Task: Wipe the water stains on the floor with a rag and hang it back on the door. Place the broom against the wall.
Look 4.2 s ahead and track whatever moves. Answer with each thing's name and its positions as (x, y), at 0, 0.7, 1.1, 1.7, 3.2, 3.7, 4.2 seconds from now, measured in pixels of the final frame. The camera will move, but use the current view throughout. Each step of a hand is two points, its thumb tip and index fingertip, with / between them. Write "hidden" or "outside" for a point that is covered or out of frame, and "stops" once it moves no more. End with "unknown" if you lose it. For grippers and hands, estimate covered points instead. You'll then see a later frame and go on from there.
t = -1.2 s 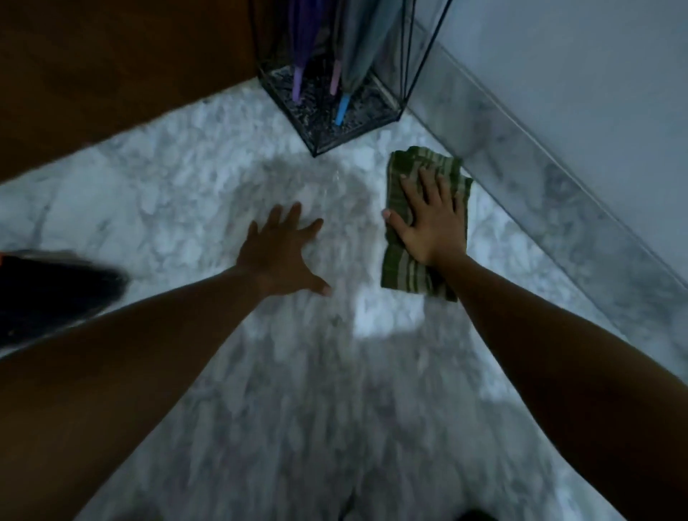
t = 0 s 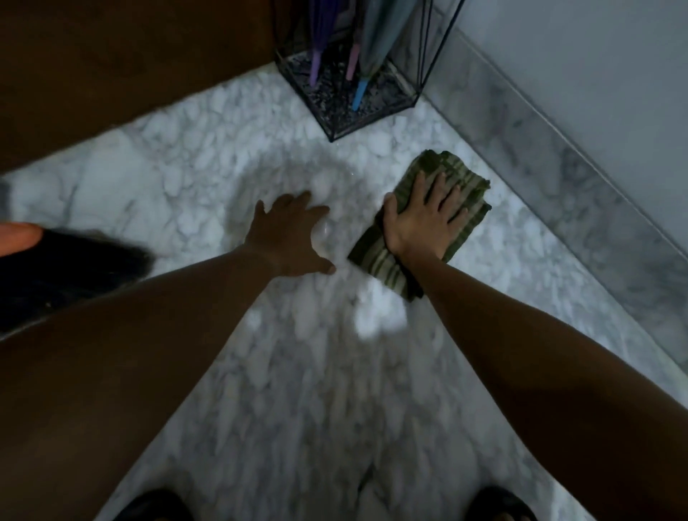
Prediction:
green striped rag: (420, 223) (296, 258) (308, 259) hidden hidden hidden hidden
left hand: (336, 270)/(326, 202) (257, 234)/(251, 200) (260, 247)/(267, 198) unknown
right hand: (393, 195)/(425, 175) (251, 262)/(247, 220) (308, 215)/(286, 210) unknown

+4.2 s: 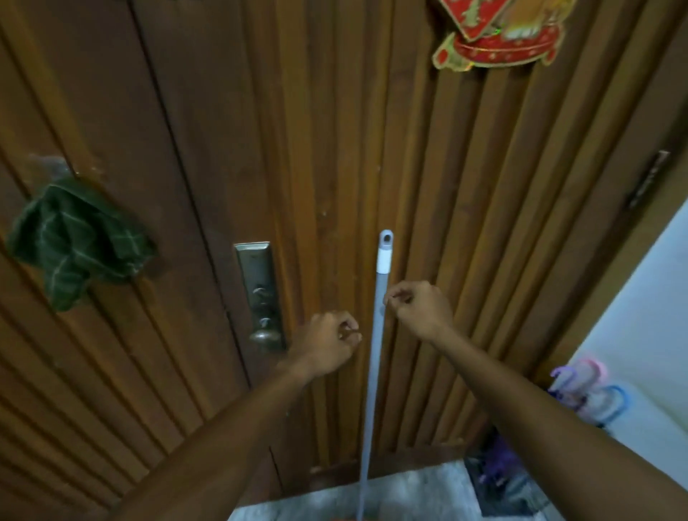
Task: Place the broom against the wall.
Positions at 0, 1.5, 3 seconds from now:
broom with gray handle and orange head: (371, 403) outside outside
left hand: (359, 335)/(358, 332) outside outside
right hand: (391, 300)/(383, 305) outside unknown

